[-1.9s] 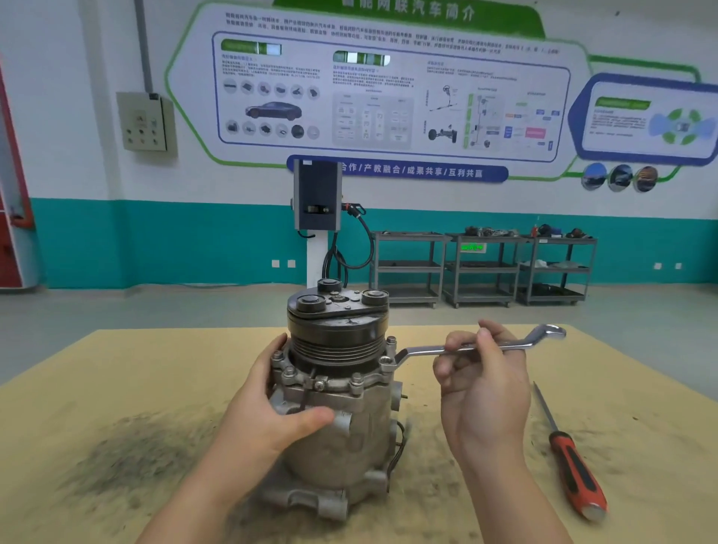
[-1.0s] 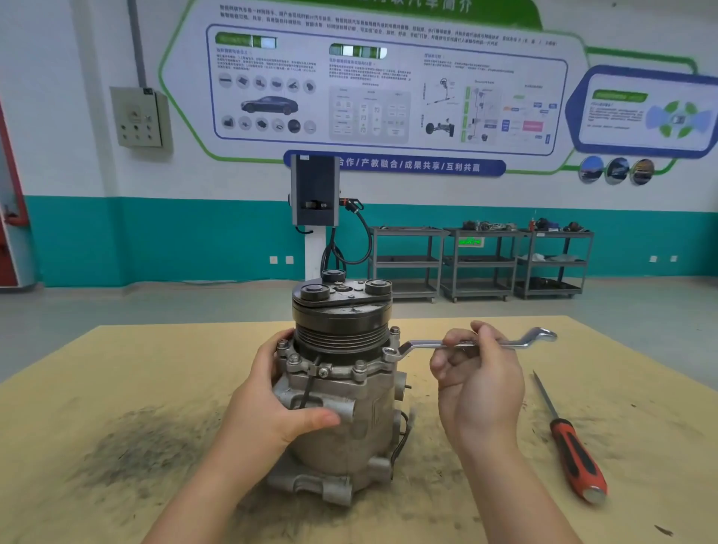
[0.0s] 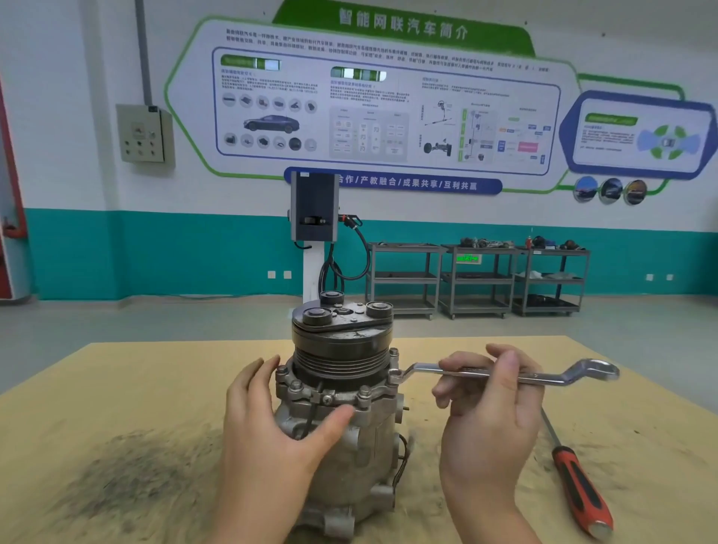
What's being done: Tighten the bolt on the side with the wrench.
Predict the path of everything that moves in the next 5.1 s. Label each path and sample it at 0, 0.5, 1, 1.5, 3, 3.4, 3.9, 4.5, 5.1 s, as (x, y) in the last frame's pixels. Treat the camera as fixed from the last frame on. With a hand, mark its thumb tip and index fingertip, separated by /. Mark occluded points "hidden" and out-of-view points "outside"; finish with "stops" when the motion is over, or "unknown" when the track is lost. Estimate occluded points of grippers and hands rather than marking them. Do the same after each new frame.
silver offset ring wrench: (494, 375) (465, 366) (423, 443) (471, 366) (457, 424) (467, 364) (452, 357) (464, 353) (499, 396)
left hand: (353, 422)/(284, 349) (359, 418)/(274, 341) (346, 408)/(269, 337) (353, 425)/(277, 341) (331, 410)/(284, 342) (338, 418)/(283, 351) (340, 416)/(279, 353) (361, 410)/(293, 364) (340, 398)/(300, 323)
right hand: (516, 355)/(490, 352) (488, 349)/(464, 348) (388, 402)/(366, 413) (485, 338)/(450, 347) (434, 387)/(413, 380) (469, 354)/(467, 347) (452, 343)/(451, 341) (466, 336)/(462, 337) (499, 372)/(484, 373)

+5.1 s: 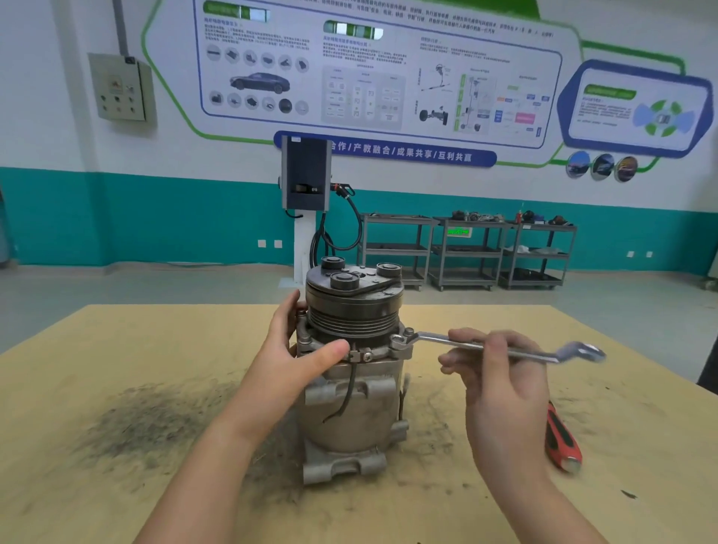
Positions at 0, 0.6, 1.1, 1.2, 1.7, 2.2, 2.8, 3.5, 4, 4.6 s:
silver offset ring wrench: (494, 349) (500, 321) (457, 314) (455, 313) (481, 353) (501, 321) (477, 324) (495, 324) (466, 330) (456, 312)
left hand: (351, 349)/(308, 284) (362, 352)/(296, 284) (363, 362)/(289, 281) (361, 361)/(288, 284) (358, 358)/(299, 308) (329, 347)/(303, 307) (341, 359)/(305, 303) (343, 356)/(305, 306) (348, 369)/(306, 302) (299, 322)/(306, 299)
right hand: (495, 328)/(481, 329) (486, 300)/(488, 295) (460, 303)/(461, 295) (454, 299)/(457, 295) (490, 339)/(486, 341) (498, 296)/(494, 290) (486, 301)/(472, 310) (493, 317)/(506, 299) (467, 319)/(470, 308) (456, 304)/(464, 301)

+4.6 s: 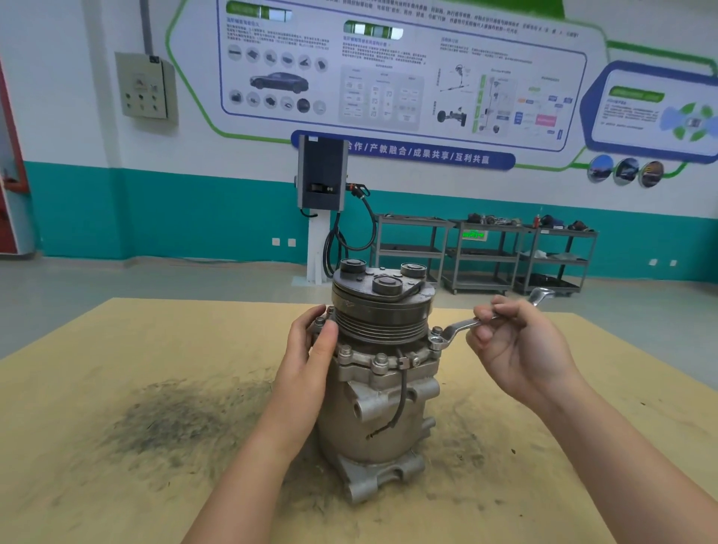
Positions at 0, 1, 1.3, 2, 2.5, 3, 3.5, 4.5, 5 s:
silver offset ring wrench: (491, 319) (539, 312) (502, 319) (495, 378) (527, 328) (532, 348) (535, 367) (492, 407) (522, 330)
left hand: (332, 325)/(336, 301) (333, 325)/(336, 305) (333, 325)/(336, 305) (333, 323)/(337, 304) (397, 384)/(327, 289) (389, 381)/(331, 309) (388, 377)/(334, 311) (369, 370)/(335, 309) (375, 372)/(336, 305)
right hand: (491, 310)/(501, 308) (543, 297)/(537, 294) (501, 308)/(501, 308) (469, 347)/(443, 339) (525, 316)/(529, 303) (543, 334)/(538, 340) (521, 337)/(489, 341) (479, 381)/(458, 381) (526, 317)/(523, 322)

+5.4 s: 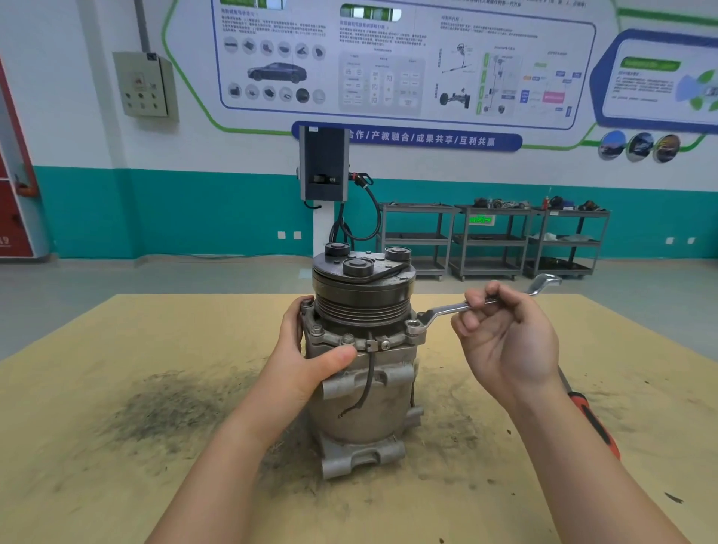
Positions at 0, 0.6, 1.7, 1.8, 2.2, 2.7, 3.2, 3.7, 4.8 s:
silver offset ring wrench: (486, 302) (523, 352) (491, 305) (482, 303) (514, 368) (509, 309) (520, 351) (514, 314) (548, 337)
right hand: (493, 289)/(490, 293) (511, 329)/(501, 331) (496, 286)/(492, 298) (493, 282)/(487, 294) (502, 330)/(479, 344) (511, 293)/(503, 306) (515, 324)/(497, 334) (514, 299)/(501, 308) (532, 307)/(507, 309)

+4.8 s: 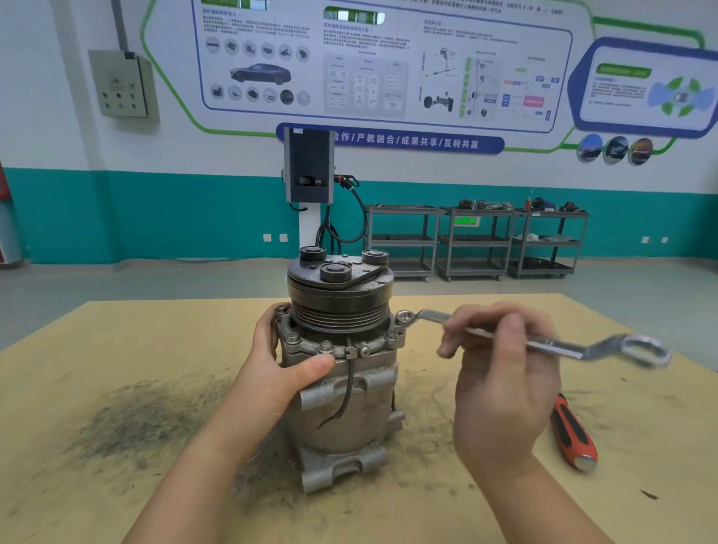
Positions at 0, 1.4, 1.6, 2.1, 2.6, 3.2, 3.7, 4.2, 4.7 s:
silver offset ring wrench: (522, 340) (493, 322) (501, 328) (360, 420) (493, 318) (352, 419) (495, 314) (428, 424) (502, 323)
metal AC compressor with pulley: (340, 366) (356, 370) stops
left hand: (327, 363)/(292, 302) (326, 321)/(297, 298) (328, 333)/(316, 310) (290, 330)/(305, 317) (346, 374)/(308, 305) (335, 364)/(315, 310) (334, 361)/(311, 306) stops
right hand: (507, 309)/(481, 313) (492, 306)/(487, 307) (500, 313)/(489, 314) (337, 387)/(341, 376) (491, 303)/(495, 283) (335, 393)/(333, 384) (494, 305)/(492, 301) (390, 385)/(376, 388) (503, 313)/(496, 309)

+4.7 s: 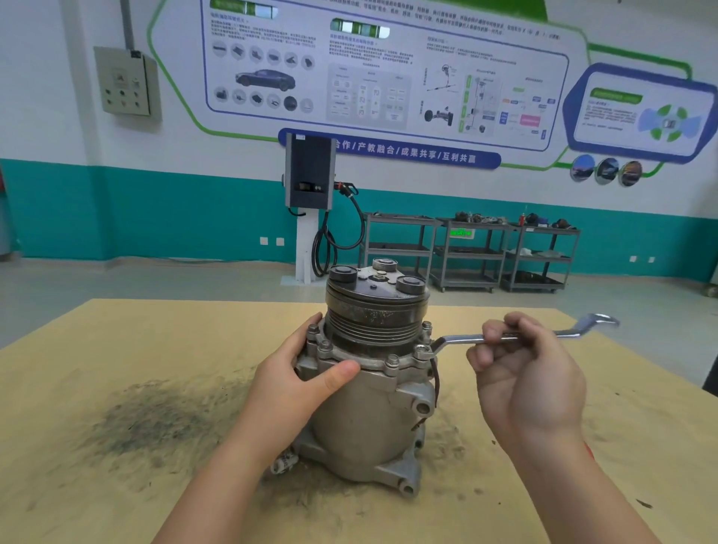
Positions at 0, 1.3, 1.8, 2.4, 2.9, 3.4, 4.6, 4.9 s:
silver offset ring wrench: (514, 335) (538, 384) (536, 343) (537, 392) (528, 340) (538, 385) (537, 396) (550, 353)
left hand: (356, 367)/(329, 311) (352, 365)/(332, 314) (351, 367)/(331, 313) (352, 365)/(334, 315) (359, 361)/(325, 300) (355, 366)/(333, 318) (381, 360)/(334, 294) (378, 363)/(335, 295)
right hand: (515, 326)/(510, 323) (518, 354)/(498, 356) (531, 329)/(530, 326) (523, 357)/(507, 359) (526, 322)/(519, 318) (516, 355)/(499, 353) (511, 358)/(486, 365) (524, 319)/(485, 331)

